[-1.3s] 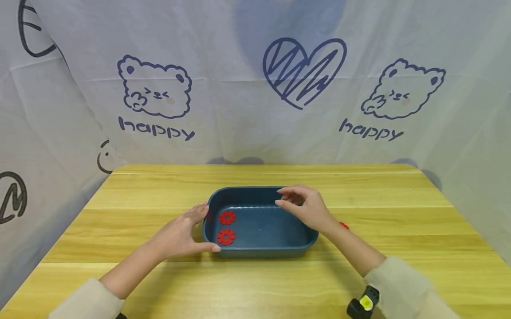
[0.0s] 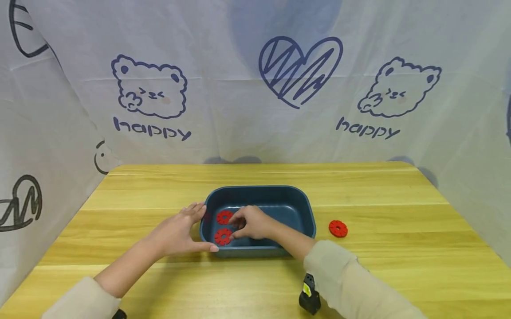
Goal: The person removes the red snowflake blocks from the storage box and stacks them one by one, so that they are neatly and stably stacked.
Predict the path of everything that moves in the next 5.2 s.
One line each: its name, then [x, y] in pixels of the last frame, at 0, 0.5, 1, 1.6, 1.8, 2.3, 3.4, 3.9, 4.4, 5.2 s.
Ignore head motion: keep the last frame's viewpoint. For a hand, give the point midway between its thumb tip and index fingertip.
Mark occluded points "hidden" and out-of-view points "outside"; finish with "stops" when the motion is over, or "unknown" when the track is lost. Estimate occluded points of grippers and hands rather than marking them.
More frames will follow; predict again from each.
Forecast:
red snowflake block: [223, 237] [224, 237] [223, 238] [226, 237] [230, 235] [234, 228] [252, 210] [265, 206] [282, 201] [306, 201]
right hand: [228, 228] [230, 232] [230, 232] [231, 232] [233, 228] [238, 223] [256, 209] [268, 206] [284, 203] [307, 203]

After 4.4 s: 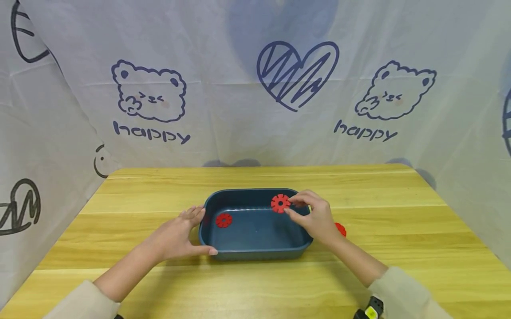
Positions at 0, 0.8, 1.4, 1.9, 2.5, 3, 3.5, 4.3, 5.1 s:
red snowflake block: [280, 203] [305, 203] [320, 208] [327, 216] [336, 227] stops
right hand: [283, 205] [306, 205] [321, 211] [327, 217] [336, 228] [337, 229] [337, 231] [337, 229] [326, 197]

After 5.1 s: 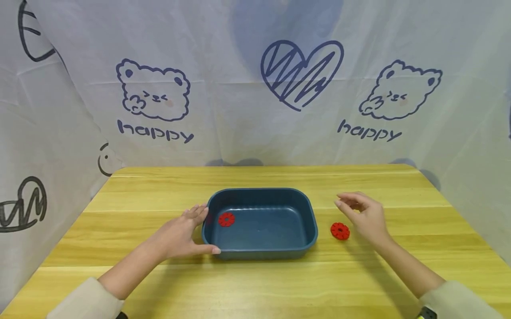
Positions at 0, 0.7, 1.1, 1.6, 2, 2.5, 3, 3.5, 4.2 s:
right hand: [330, 197] [305, 192] [290, 193] [275, 195] [263, 196] [248, 201] [238, 201] [231, 205] [229, 212]

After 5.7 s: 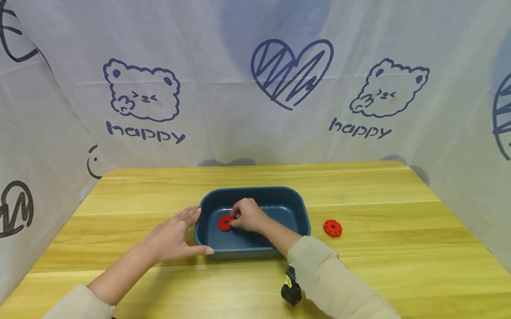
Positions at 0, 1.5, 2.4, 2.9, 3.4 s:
red snowflake block: [226, 223] [240, 218] [258, 212] [273, 209] [286, 206]
right hand: [230, 218] [243, 215] [260, 210] [275, 209] [288, 206]

